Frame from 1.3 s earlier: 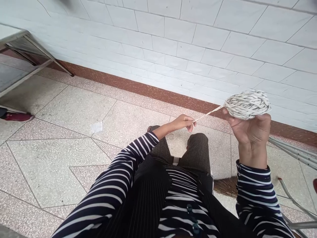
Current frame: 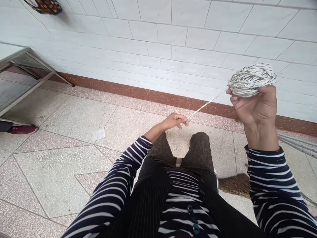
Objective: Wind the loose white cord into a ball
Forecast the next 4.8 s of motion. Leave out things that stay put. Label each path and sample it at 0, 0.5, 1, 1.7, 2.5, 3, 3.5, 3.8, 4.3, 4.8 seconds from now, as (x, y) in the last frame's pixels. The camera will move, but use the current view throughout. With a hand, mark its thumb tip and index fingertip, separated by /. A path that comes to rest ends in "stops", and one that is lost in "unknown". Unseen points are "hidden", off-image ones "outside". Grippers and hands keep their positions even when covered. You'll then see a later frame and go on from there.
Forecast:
ball of white cord: (251, 80) (193, 122) (192, 138) (205, 143) (206, 162) (203, 159) (201, 160) (204, 158) (204, 155) (196, 148)
left hand: (190, 121)/(188, 126) (185, 122)/(184, 127) (188, 132)/(185, 136) (188, 130)/(186, 132) unknown
right hand: (254, 87)/(254, 78) (193, 129)/(191, 116) (193, 142)/(190, 130) (209, 149)/(205, 134) (220, 181)/(204, 149) (208, 173)/(199, 148) (204, 165)/(199, 151) (206, 160)/(203, 149) (207, 160)/(203, 145) (196, 149)/(194, 140)

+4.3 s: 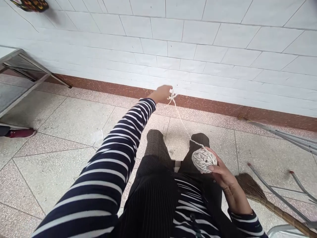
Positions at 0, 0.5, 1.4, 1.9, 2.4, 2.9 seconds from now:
ball of white cord: (204, 160) (195, 153) (196, 158) (194, 158) (196, 154) (199, 126)
left hand: (171, 93)/(173, 90) (192, 144)/(198, 141) (181, 135)/(182, 137) (193, 146)/(196, 148) (179, 128)/(180, 131) (183, 149)/(184, 152)
right hand: (207, 167)/(203, 148) (195, 154)/(193, 143) (198, 162)/(193, 147) (196, 161)/(190, 147) (200, 162)/(196, 143) (192, 131)/(200, 121)

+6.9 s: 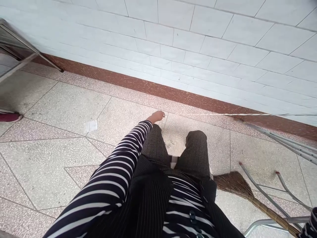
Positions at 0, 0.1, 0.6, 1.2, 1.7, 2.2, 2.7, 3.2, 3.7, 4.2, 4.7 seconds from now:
ball of white cord: hidden hidden hidden (248, 107) (227, 122) (195, 133) (199, 138) (194, 145) (192, 146) (199, 137) (191, 150)
left hand: (164, 118)/(165, 118) (163, 115)/(163, 116) (167, 115)/(165, 118) (204, 117)/(209, 108) (203, 108)/(203, 112) unknown

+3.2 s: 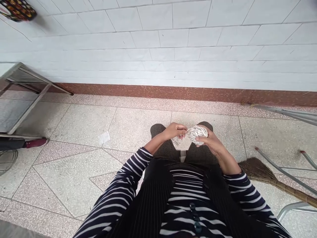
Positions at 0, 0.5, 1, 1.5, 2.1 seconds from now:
ball of white cord: (197, 135) (196, 136) (201, 127) (196, 141) (204, 118)
left hand: (189, 132)/(188, 134) (185, 124)/(183, 129) (188, 140)/(182, 145) (176, 122)/(174, 126) (191, 133)/(191, 136)
right hand: (194, 138)/(196, 127) (193, 143)/(191, 130) (200, 132)/(201, 119) (197, 149)/(189, 135) (204, 121)/(205, 105)

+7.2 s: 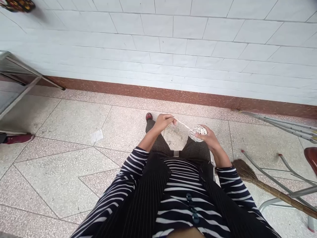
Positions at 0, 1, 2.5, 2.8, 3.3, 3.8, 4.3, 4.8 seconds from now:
ball of white cord: (198, 134) (195, 127) (193, 111) (196, 101) (189, 103) (195, 98) (199, 89) (205, 84)
left hand: (173, 119)/(175, 125) (190, 124)/(194, 123) (181, 110)/(184, 111) (178, 106)/(184, 101) (184, 105)/(188, 104) (185, 105)/(187, 106) (190, 97)/(193, 101) (192, 100)/(195, 105)
right hand: (194, 134)/(197, 126) (195, 133)/(196, 120) (195, 118)/(196, 101) (195, 109)/(198, 91) (189, 109)/(192, 93) (194, 103)/(196, 90) (198, 96)/(203, 80) (201, 92)/(210, 76)

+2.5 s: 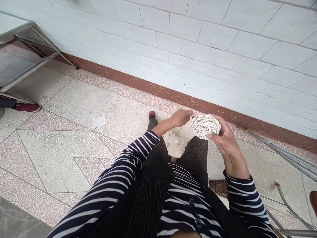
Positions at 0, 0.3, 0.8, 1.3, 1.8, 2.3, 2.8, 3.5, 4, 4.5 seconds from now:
ball of white cord: (206, 126) (211, 117) (203, 116) (210, 114) (218, 106) (225, 102) (221, 104) (213, 107) (209, 113) (201, 122)
left hand: (190, 118)/(193, 120) (189, 115)/(196, 111) (196, 115)/(200, 116) (196, 116)/(198, 117) (203, 110)/(206, 114) (205, 113)/(207, 118) (194, 122)/(197, 125) (193, 111)/(195, 115) (193, 131)/(193, 136) (189, 127)/(189, 132)
right hand: (206, 135)/(210, 116) (210, 126)/(215, 107) (202, 123)/(207, 106) (209, 119)/(213, 105) (215, 114)/(224, 97) (220, 110)/(233, 95) (218, 112)/(231, 97) (210, 116)/(223, 99) (204, 117)/(215, 109) (199, 127)/(203, 117)

